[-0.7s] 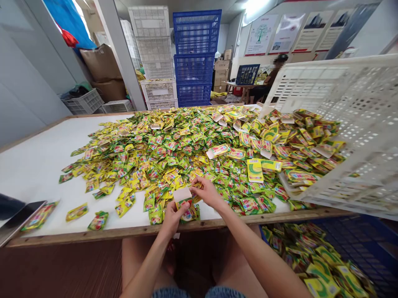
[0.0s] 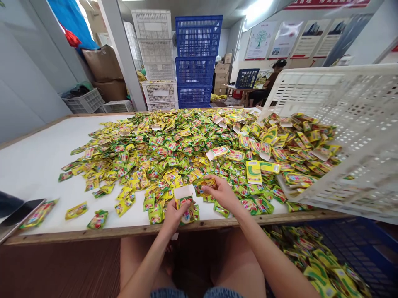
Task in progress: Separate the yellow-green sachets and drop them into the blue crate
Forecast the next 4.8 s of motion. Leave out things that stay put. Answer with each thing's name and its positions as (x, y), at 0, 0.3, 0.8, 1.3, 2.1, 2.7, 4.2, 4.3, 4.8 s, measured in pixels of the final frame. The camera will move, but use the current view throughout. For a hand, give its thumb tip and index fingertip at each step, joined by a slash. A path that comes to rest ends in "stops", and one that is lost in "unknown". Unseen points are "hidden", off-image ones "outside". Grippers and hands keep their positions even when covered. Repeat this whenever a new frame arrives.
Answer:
small yellow-green carton: (183, 196) (193, 200) (192, 201) (196, 201) (196, 196) (201, 199) (204, 200) (204, 199) hidden
yellow-green sachets: (204, 185) (197, 189) (194, 192) (196, 194) hidden hidden hidden hidden hidden
left hand: (190, 202)/(191, 200) (201, 204)/(199, 203) (201, 203)/(200, 204) (205, 202)/(203, 201) (196, 203)/(191, 192) (202, 202)/(203, 197) (201, 207)/(199, 193) stops
right hand: (201, 188)/(201, 182) (198, 191)/(197, 188) (197, 196)/(193, 188) (200, 194)/(202, 193) (205, 198)/(205, 193) (209, 199)/(204, 197) (210, 203)/(212, 193) (210, 204)/(210, 195) unknown

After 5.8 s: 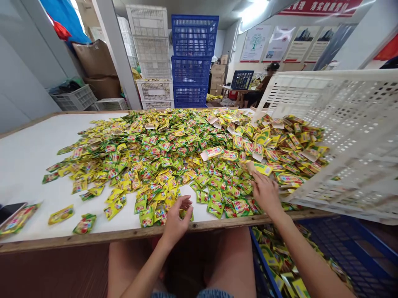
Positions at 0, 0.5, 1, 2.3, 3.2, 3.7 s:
small yellow-green carton: (251, 169) (178, 201) (177, 201) (183, 200) (184, 199) (201, 202)
left hand: (191, 209)/(191, 198) (185, 207)/(181, 201) (185, 206)/(180, 199) (189, 206)/(185, 199) (191, 205)/(189, 200) (208, 210)/(207, 204)
right hand: (255, 183)/(251, 174) (191, 175)/(192, 175) (177, 175)/(183, 168) (215, 194)/(212, 185) (214, 192)/(211, 186) (210, 194)/(209, 188)

